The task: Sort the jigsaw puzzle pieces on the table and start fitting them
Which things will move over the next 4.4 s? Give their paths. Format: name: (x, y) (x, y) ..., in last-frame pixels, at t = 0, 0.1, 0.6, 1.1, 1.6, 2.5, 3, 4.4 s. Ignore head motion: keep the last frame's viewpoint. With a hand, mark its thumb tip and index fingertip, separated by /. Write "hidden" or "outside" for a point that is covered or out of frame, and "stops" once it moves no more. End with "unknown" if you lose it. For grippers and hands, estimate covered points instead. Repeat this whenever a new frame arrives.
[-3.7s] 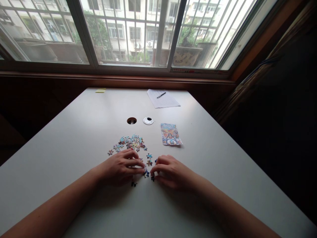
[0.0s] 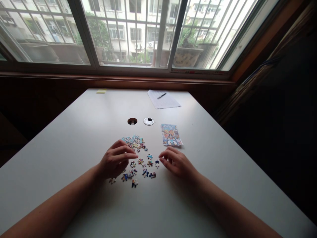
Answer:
multicolored puzzle piece: (130, 176) (130, 176) (130, 176) (130, 176) (130, 176) (130, 175) hidden (103, 159)
left hand: (130, 158)/(139, 158) (129, 155)/(137, 155) (121, 143)/(128, 145) (120, 144)/(128, 145) (128, 151)/(135, 153) (133, 180)/(131, 174) (129, 171)/(129, 173) (103, 156)/(103, 156)

